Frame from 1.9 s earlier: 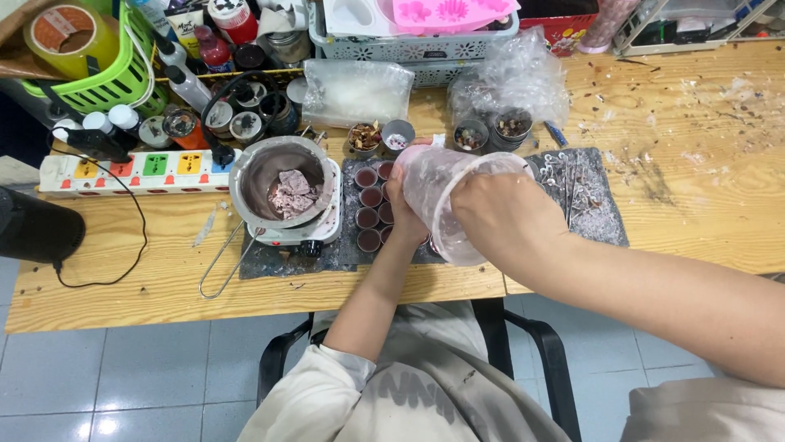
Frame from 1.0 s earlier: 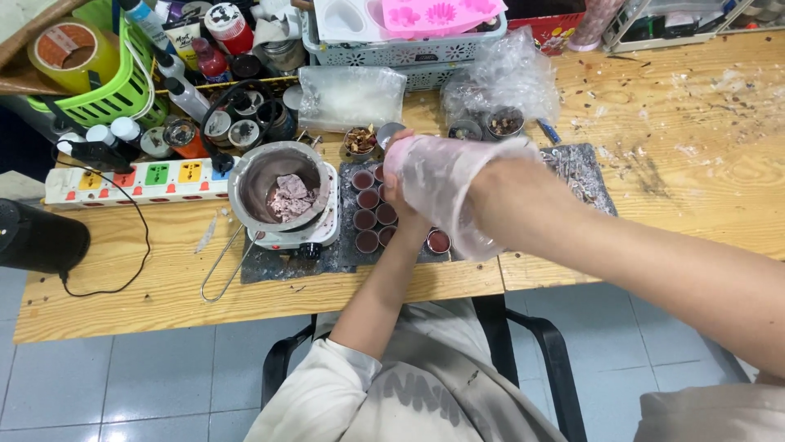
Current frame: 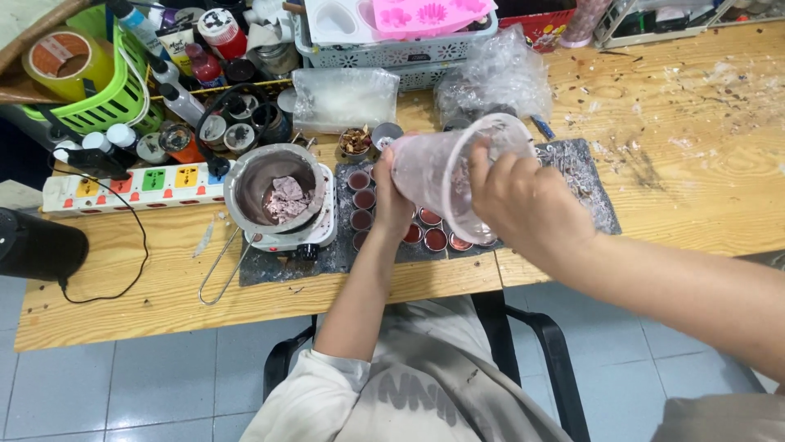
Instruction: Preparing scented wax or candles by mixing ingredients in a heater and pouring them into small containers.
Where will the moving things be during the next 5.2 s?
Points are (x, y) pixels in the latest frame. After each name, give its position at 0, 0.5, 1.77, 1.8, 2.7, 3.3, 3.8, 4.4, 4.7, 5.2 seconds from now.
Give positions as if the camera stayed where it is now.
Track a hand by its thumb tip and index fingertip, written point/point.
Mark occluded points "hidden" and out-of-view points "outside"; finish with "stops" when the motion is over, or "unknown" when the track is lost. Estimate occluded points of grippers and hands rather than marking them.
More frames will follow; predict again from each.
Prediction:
translucent plastic cup with pink base: (451, 174) (463, 194) (456, 191) (457, 191) (455, 188) (458, 185) (461, 191) (448, 182) (436, 168) (272, 131)
left hand: (382, 150)/(418, 137) (403, 139)/(440, 149) (393, 151)/(432, 146) (394, 151)/(432, 146) (383, 168)/(411, 134) (388, 156)/(422, 135) (402, 140)/(449, 139) (381, 142)/(427, 142) (351, 131)/(386, 126) (179, 94)/(185, 74)
right hand: (510, 178)/(495, 137) (507, 209)/(508, 206) (483, 203)/(480, 196) (482, 203)/(479, 196) (473, 205)/(483, 194) (492, 202)/(489, 192) (475, 200)/(463, 187) (513, 187)/(486, 137) (489, 184)/(489, 169) (324, 149)/(306, 137)

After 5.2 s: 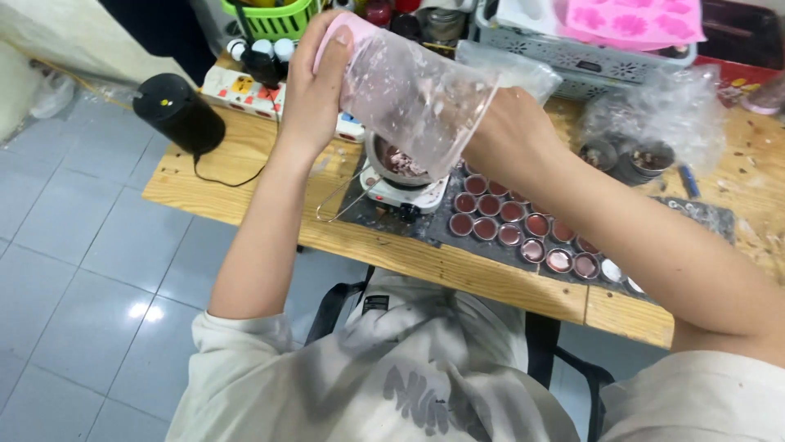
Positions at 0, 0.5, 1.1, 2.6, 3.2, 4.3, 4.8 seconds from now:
translucent plastic cup with pink base: (408, 96) (347, 84) (345, 105) (318, 64) (412, 41) (561, 88) (583, 94)
metal spoon: hidden hidden hidden (398, 156) (414, 166) stops
left hand: (344, 36)/(350, 19) (279, 33)/(285, 9) (270, 46)/(312, 47) (230, 68)/(286, 73) (391, 98)/(369, 28) (499, 231)/(504, 195) (543, 223)/(545, 197)
right hand: (451, 127)/(438, 111) (432, 132)/(422, 108) (406, 129)/(402, 111) (424, 146)/(413, 124) (482, 129)/(501, 2) (535, 112)/(591, 59) (611, 148)/(672, 88)

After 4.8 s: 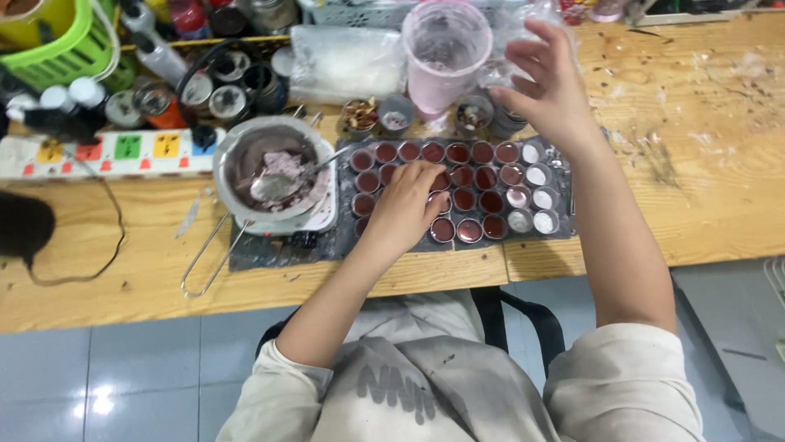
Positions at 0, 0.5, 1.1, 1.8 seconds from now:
left hand: (445, 196)/(441, 168) (534, 208)/(536, 184) (564, 200)/(577, 174) (568, 207)/(574, 173)
right hand: (492, 100)/(532, 23) (588, 177)/(592, 165) (587, 188)/(595, 177) (595, 178)/(601, 176)

